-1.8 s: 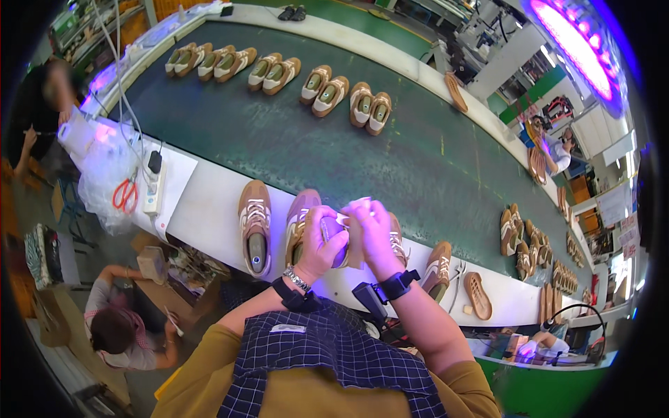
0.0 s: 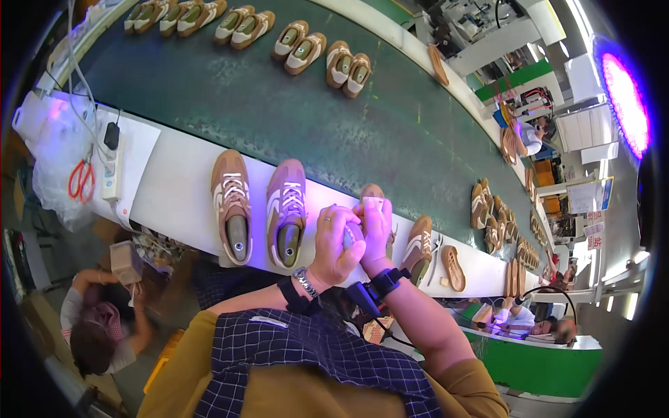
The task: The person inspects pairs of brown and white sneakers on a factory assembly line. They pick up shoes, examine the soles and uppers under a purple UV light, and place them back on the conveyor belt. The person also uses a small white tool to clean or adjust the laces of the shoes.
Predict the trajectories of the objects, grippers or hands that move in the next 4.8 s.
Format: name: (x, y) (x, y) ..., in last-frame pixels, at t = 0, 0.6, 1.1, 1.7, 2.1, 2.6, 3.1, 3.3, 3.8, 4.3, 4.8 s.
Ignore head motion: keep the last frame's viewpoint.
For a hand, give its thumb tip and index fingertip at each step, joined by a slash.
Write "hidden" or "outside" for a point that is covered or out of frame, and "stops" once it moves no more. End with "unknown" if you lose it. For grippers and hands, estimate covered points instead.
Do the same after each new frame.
brown and white sneaker: (349, 236) (355, 236) (350, 215) (334, 207) (329, 209) (337, 213) (365, 222) (370, 223) (377, 226) (350, 219) (321, 226)
brown and white sneaker: (373, 209) (373, 209) (373, 209) (373, 209) (373, 209) (373, 209) (373, 209) (373, 209) (373, 209) (373, 209) (369, 227)
beige rubber cleaning block: hidden hidden (370, 223) (368, 244) (369, 245) hidden hidden hidden (453, 268) stops
thin white pen-like tool: hidden hidden (386, 192) (372, 207) (376, 208) (416, 209) (441, 264) (442, 260) (392, 252) hidden hidden
left hand: (361, 243)/(353, 222) (367, 244)/(357, 221) (357, 232)/(350, 187) (334, 192)/(340, 180) (317, 167)/(331, 172) (338, 193)/(343, 184) (365, 202)/(376, 194) (367, 204)/(380, 192) (390, 220)/(393, 190) (338, 201)/(344, 195) (307, 193)/(326, 203)
right hand: (369, 202)/(367, 205) (370, 201)/(367, 207) (381, 188)/(375, 191) (374, 206)/(367, 206) (376, 209)/(368, 209) (421, 211)/(419, 213) (437, 257)/(448, 263) (437, 251)/(446, 258) (372, 266)/(390, 238) (360, 239)/(366, 232) (368, 253)/(387, 245)

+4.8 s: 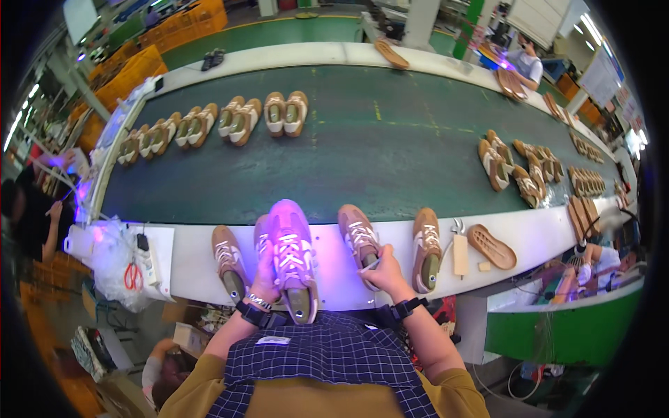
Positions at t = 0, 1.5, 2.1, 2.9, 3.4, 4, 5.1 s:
brown and white sneaker: (293, 261) (303, 244) (289, 249) (284, 232) (287, 231) (286, 234) (338, 237)
brown and white sneaker: (361, 245) (355, 226) (384, 236) (382, 220) (386, 221) (390, 222) (371, 235)
left hand: (263, 239)/(296, 240) (276, 221)/(307, 217) (268, 240)/(284, 221) (259, 233)/(269, 222) (264, 231)/(272, 220) (261, 231)/(269, 220) (348, 245)/(341, 244)
right hand: (361, 271)/(382, 255) (410, 233)/(388, 222) (401, 226)/(384, 214) (404, 216)/(390, 210) unknown

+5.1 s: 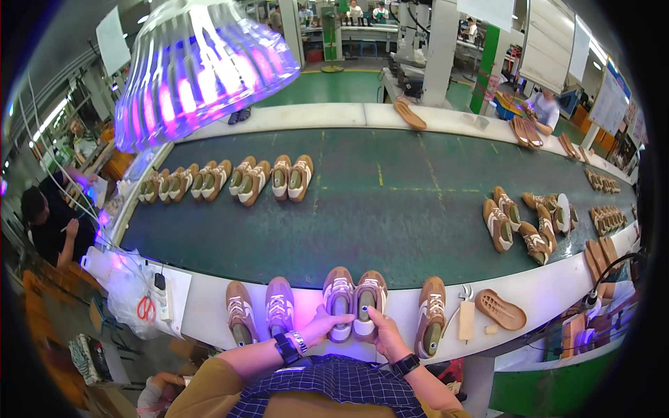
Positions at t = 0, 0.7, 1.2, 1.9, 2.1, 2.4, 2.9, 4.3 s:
brown and white sneaker: (339, 302) (329, 232) (327, 180) stops
brown and white sneaker: (369, 303) (357, 224) (351, 182) stops
brown and white sneaker: (431, 316) (431, 316) (431, 316) (431, 316) (431, 316) (431, 316) (438, 315) (404, 301)
brown and white sneaker: (497, 225) (497, 225) (497, 225) (493, 222) (492, 229) (443, 246) (325, 297) (306, 299)
left hand: (347, 311)/(342, 308) (340, 224)/(343, 226) (338, 196)/(331, 194) (346, 276)/(349, 280) (360, 286)/(363, 288) (370, 282)/(373, 286) (309, 298)/(336, 296) (293, 306)/(305, 289)
right hand: (372, 308)/(363, 309) (361, 215)/(351, 221) (341, 197)/(351, 197) (493, 235)/(502, 234) (484, 240)/(491, 244) (451, 247)/(442, 249) (430, 321)/(447, 305) (362, 330)/(381, 306)

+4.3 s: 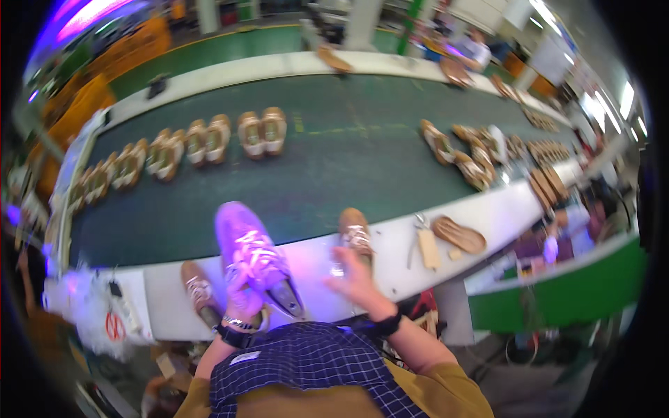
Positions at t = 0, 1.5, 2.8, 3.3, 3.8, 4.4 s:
brown and white sneaker: (256, 259) (287, 269) (286, 267) (286, 287) (294, 281) (295, 280)
beige rubber cleaning block: (429, 249) (335, 255) (307, 237) (308, 257) (310, 252) (314, 253)
thin white pen-like tool: hidden (319, 224) (315, 221) (319, 239) stops
left hand: (245, 270)/(251, 249) (282, 256)/(269, 245) (324, 264)/(297, 245) (328, 288)/(299, 267) (329, 278)/(300, 256) (330, 278)/(302, 255)
right hand: (322, 278)/(334, 249) (325, 228)/(328, 227) (313, 221)/(311, 237) (319, 239)/(320, 255) (314, 240)/(317, 247) (317, 237)/(321, 244)

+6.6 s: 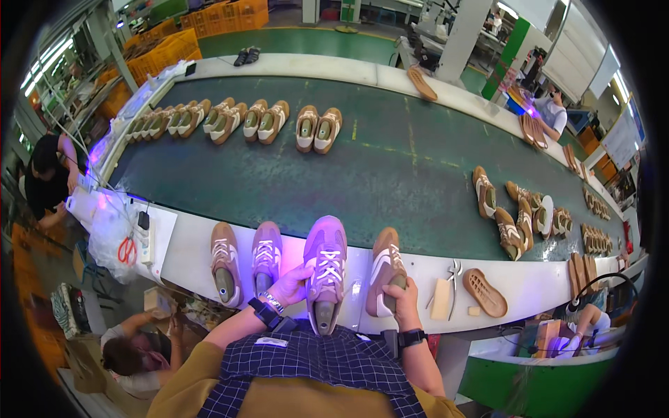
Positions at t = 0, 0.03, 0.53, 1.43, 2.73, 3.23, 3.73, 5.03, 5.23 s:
brown and white sneaker: (386, 272) (385, 271) (361, 254) (364, 243) (397, 247) (397, 249) (400, 250) (374, 216) (380, 161)
brown and white sneaker: (325, 274) (325, 273) (306, 262) (309, 254) hidden (305, 239) (305, 241) (349, 204) (355, 152)
left hand: (313, 267)/(333, 258) (312, 266)/(333, 257) (295, 255)/(318, 247) (285, 248)/(309, 242) unknown
right hand: (386, 287)/(393, 277) (386, 289)/(393, 276) (374, 298)/(376, 261) (384, 290)/(386, 247) (416, 246)/(403, 238) (414, 250)/(401, 241) (415, 250)/(403, 242) (385, 212)/(373, 211) (391, 156)/(380, 156)

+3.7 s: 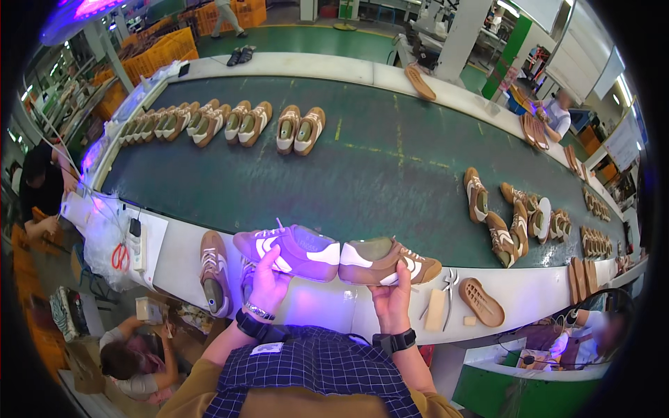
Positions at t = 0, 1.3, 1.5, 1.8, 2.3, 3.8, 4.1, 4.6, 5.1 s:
brown and white sneaker: (388, 262) (364, 223) (371, 165) (371, 141) stops
brown and white sneaker: (289, 253) (337, 212) (345, 156) (348, 137) stops
brown and white sneaker: (476, 194) (476, 194) (476, 194) (476, 194) (475, 188) (311, 280) (336, 296) (335, 281) (343, 282)
brown and white sneaker: (249, 278) (249, 278) (249, 278) (249, 278) (249, 278) (249, 278) (267, 278) (270, 279) (281, 285)
left hand: (276, 247)/(279, 236) (329, 202)/(343, 205) (336, 147)/(348, 149) (341, 147)/(343, 150) (332, 188)/(339, 195) (299, 287)/(314, 256) (285, 290)/(258, 262) (266, 298)/(269, 275) (262, 321)/(275, 272)
right hand: (403, 263)/(391, 253) (375, 220)/(363, 218) (383, 160)/(371, 159) (358, 153)/(363, 155) (469, 193)/(483, 191) (322, 326)/(335, 276) (355, 315)/(349, 290) (360, 298)/(348, 279) (370, 312)/(352, 275)

